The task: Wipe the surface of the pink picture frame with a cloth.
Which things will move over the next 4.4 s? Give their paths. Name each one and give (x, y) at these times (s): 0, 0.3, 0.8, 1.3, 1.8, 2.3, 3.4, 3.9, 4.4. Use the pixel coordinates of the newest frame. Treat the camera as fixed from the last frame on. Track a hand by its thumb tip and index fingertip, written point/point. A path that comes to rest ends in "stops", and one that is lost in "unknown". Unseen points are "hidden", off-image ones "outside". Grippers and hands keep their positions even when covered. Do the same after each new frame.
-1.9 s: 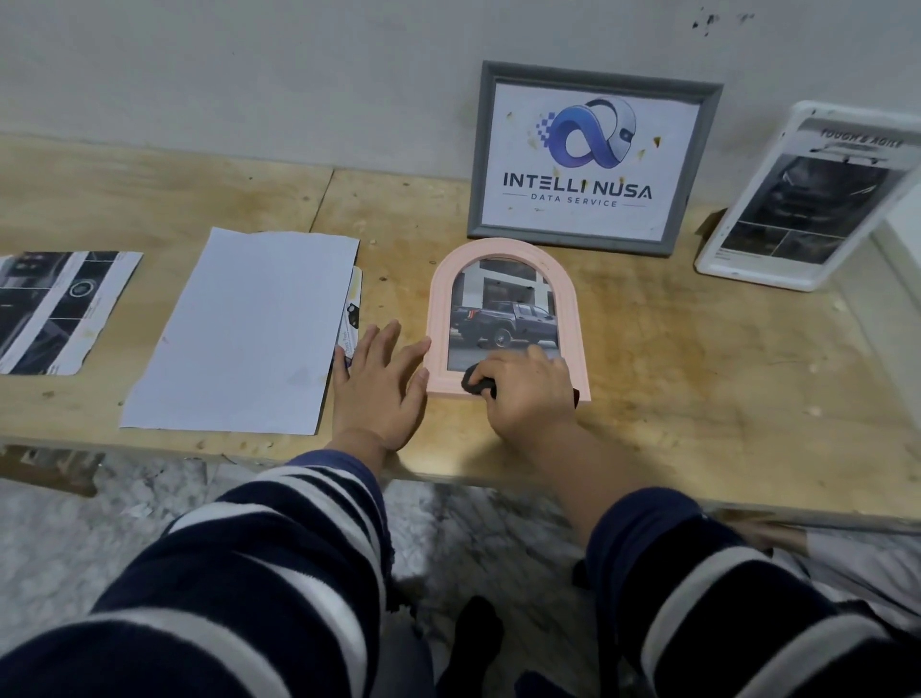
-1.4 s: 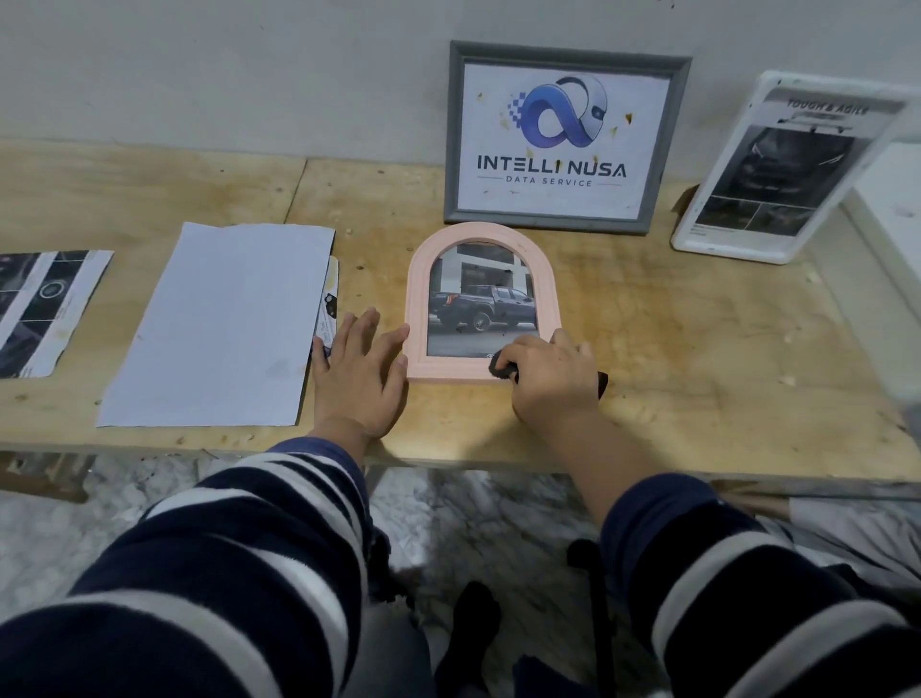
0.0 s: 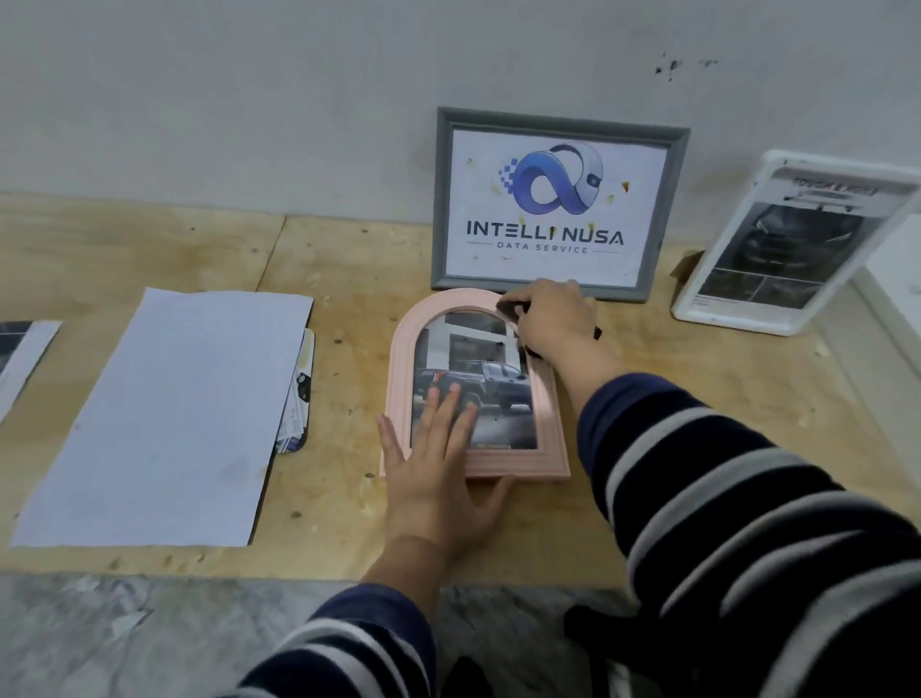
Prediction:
black and red cloth: (515, 311) (495, 302) (542, 344) (554, 405) (593, 496) (497, 312) (531, 391) (475, 376) (483, 426)
left hand: (509, 472)/(471, 407) (509, 466)/(467, 402) (507, 466)/(463, 404) (507, 463)/(464, 403) (508, 468)/(466, 406) (513, 463)/(470, 393) (463, 463)/(395, 392) (455, 460)/(381, 385) (455, 463)/(381, 387)
right hand: (527, 304)/(497, 297) (512, 303)/(474, 291) (563, 363)/(523, 326) (570, 422)/(535, 383) (577, 451)/(556, 455) (507, 310)/(483, 299) (499, 333)/(496, 339) (476, 336)/(457, 315) (490, 406)/(459, 389)

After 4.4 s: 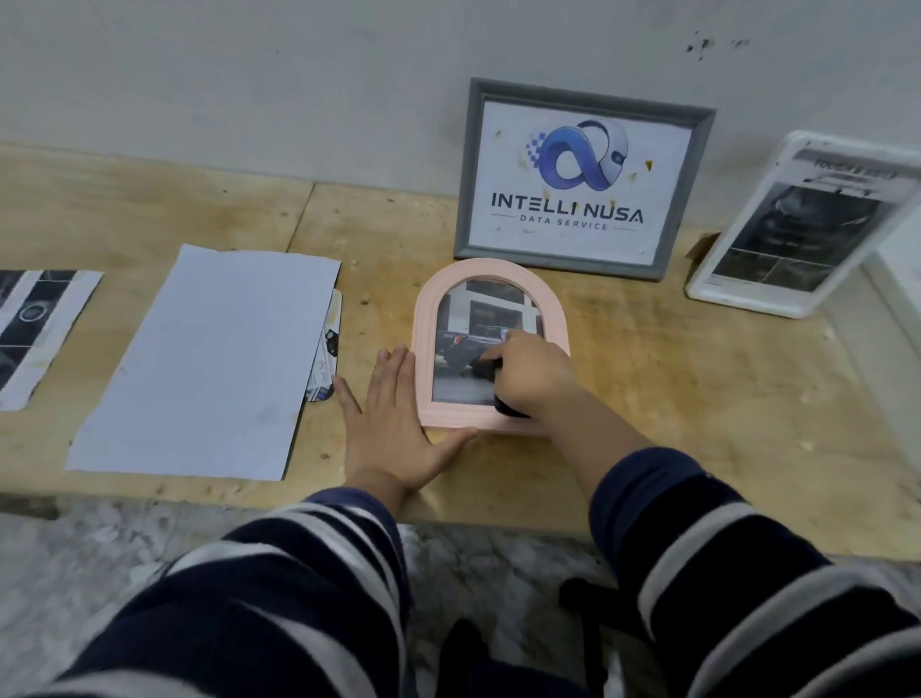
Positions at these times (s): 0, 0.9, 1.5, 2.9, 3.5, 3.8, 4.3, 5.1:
pink arched picture frame: (491, 345) (491, 345) (491, 345) (491, 335) (377, 152) (305, 98) (310, 93) (303, 127)
black and red cloth: (501, 389) (474, 343) (468, 389) (576, 397) (431, 281) (359, 271) (388, 292) (388, 292)
left hand: (476, 417)/(406, 346) (472, 416)/(408, 346) (473, 418)/(408, 349) (423, 336)/(425, 358) (286, 176)/(305, 190) (222, 133)/(242, 142) (235, 118)/(241, 141) (233, 151)/(240, 158)
right hand: (509, 370)/(479, 354) (483, 310)/(463, 291) (468, 376)/(435, 369) (587, 384)/(579, 355) (446, 263)/(433, 239) (364, 242)/(351, 219) (399, 212)/(420, 194) (380, 246)/(390, 204)

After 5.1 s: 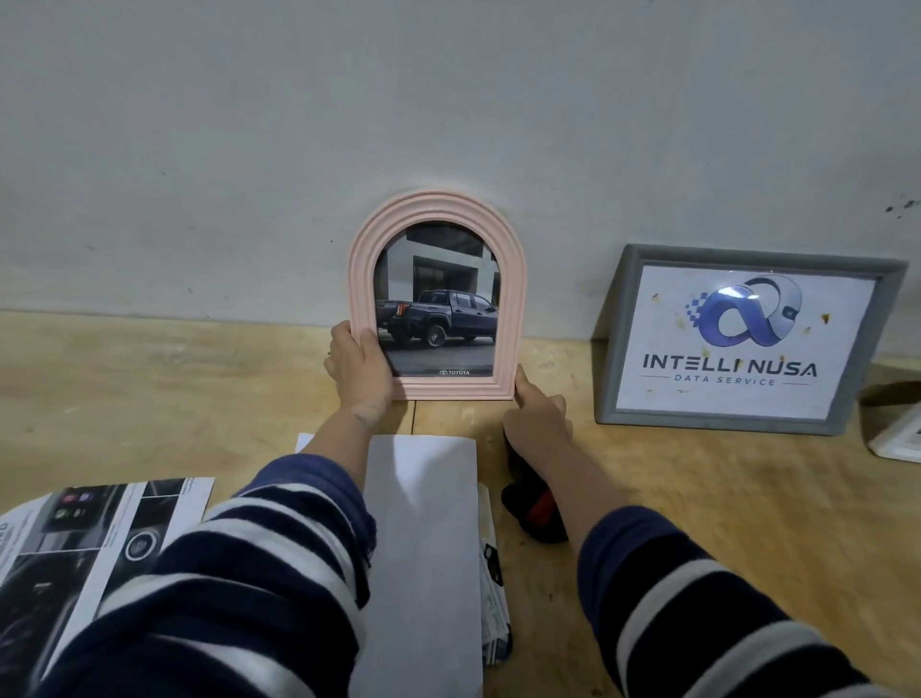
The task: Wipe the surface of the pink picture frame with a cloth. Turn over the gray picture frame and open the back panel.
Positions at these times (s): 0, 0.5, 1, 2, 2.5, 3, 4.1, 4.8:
gray picture frame: (743, 340) (743, 340) (726, 347) (736, 349) (830, 503) (801, 602) (739, 597) (739, 597)
brown backing board: hidden hidden hidden hidden hidden (828, 615) (763, 613) (763, 613)
Intelli Nusa logo paper: (741, 341) (741, 341) (728, 347) (746, 354) (862, 498) outside outside outside
left hand: (360, 329)/(361, 329) (471, 366)/(452, 338) (619, 362)/(587, 347) (646, 324)/(598, 344) (641, 474)/(665, 486) (608, 597)/(606, 543) (886, 673)/(824, 583) (879, 639)/(881, 575)
right hand: (520, 418)/(520, 362) (597, 442)/(583, 398) (796, 438)/(792, 402) (914, 343)/(874, 344) outside outside outside outside/(910, 626)

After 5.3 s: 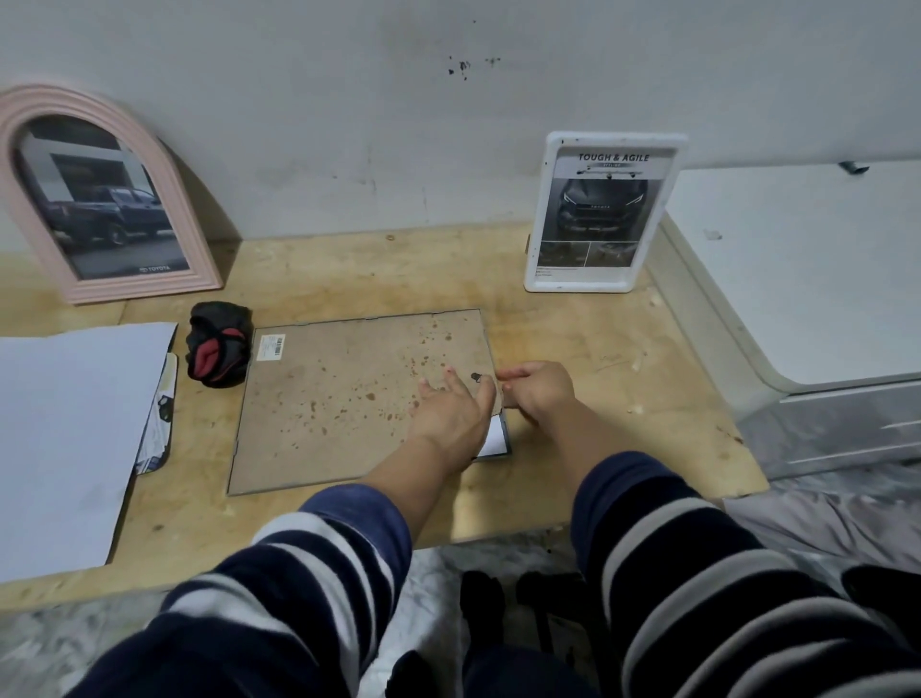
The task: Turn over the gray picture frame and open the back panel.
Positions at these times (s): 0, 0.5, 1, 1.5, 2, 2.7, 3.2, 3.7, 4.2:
left hand: (470, 412)/(473, 368) (477, 405)/(467, 356) (468, 414)/(467, 362) (472, 411)/(476, 362) (458, 407)/(468, 371) (476, 419)/(468, 378) (438, 346)/(431, 321) (463, 326)/(430, 311) (448, 340)/(438, 310)
right hand: (510, 394)/(498, 379) (516, 396)/(492, 379) (512, 405)/(490, 377) (492, 349)/(477, 351) (491, 354)/(488, 356) (498, 353)/(488, 348) unknown

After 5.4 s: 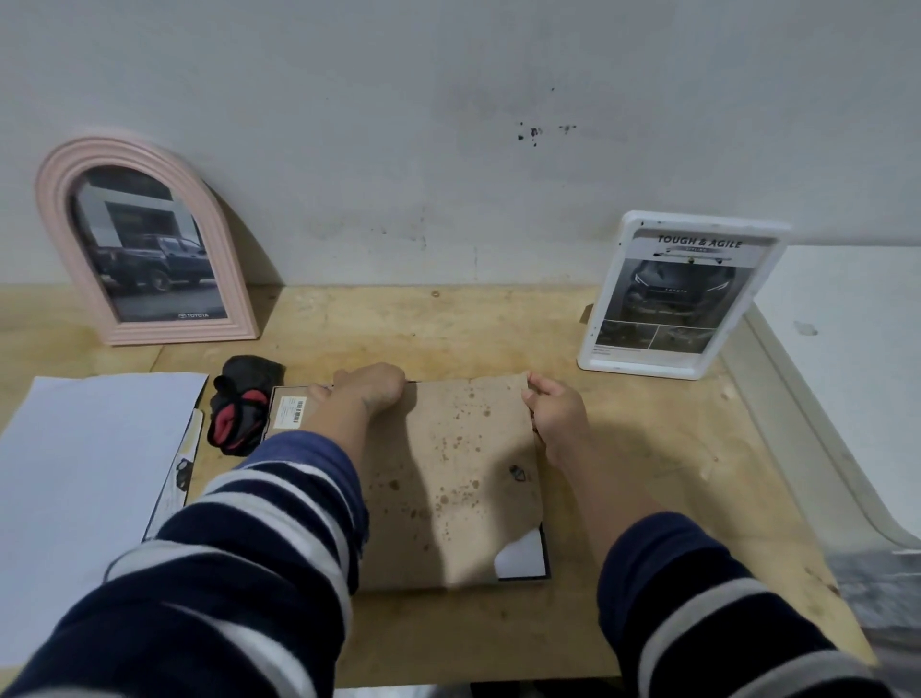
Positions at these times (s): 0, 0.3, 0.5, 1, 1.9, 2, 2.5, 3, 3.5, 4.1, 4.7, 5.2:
brown backing board: (403, 481) (403, 480) (405, 483) (402, 481) (395, 482) (394, 480) (392, 477) (392, 478) (391, 439) (688, 579) (716, 565) (703, 556)
left hand: (381, 376)/(379, 387) (404, 365)/(411, 377) (431, 412)/(422, 384) (440, 418)/(414, 380) (328, 365)/(318, 397) (324, 363)/(311, 396) (293, 347)/(291, 349) (256, 419)/(267, 430) (241, 395)/(251, 422) (575, 500)/(571, 491) (639, 524)/(624, 515) (474, 480)/(478, 457)
right hand: (526, 397)/(530, 379) (532, 397)/(535, 382) (531, 400)/(534, 386) (471, 377)/(437, 362) (432, 371)/(429, 382) (431, 370)/(423, 381) (431, 367)/(422, 374) (442, 364)/(428, 375) (507, 335)/(498, 345) (800, 566)/(779, 545) (776, 566)/(789, 550) (617, 523)/(618, 473)

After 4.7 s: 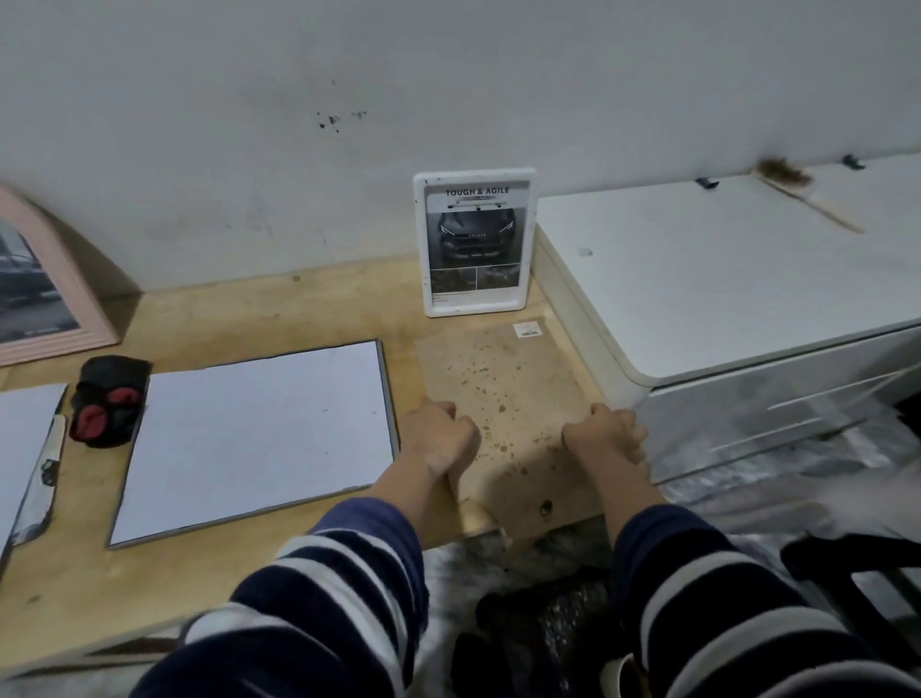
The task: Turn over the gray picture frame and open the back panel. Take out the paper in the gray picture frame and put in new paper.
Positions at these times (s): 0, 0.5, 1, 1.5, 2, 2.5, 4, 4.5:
Intelli Nusa logo paper: (258, 439) (258, 439) (258, 439) (259, 429) (268, 373) (80, 403) outside outside
left hand: (467, 418)/(461, 417) (324, 411)/(330, 395) (199, 488)/(173, 479) (196, 486)/(173, 481) (135, 438)/(113, 437) outside outside outside
right hand: (577, 428)/(590, 416) (451, 421)/(454, 386) (361, 431)/(389, 420) (335, 416)/(355, 396) (348, 380)/(361, 362) (182, 385)/(200, 360) outside outside

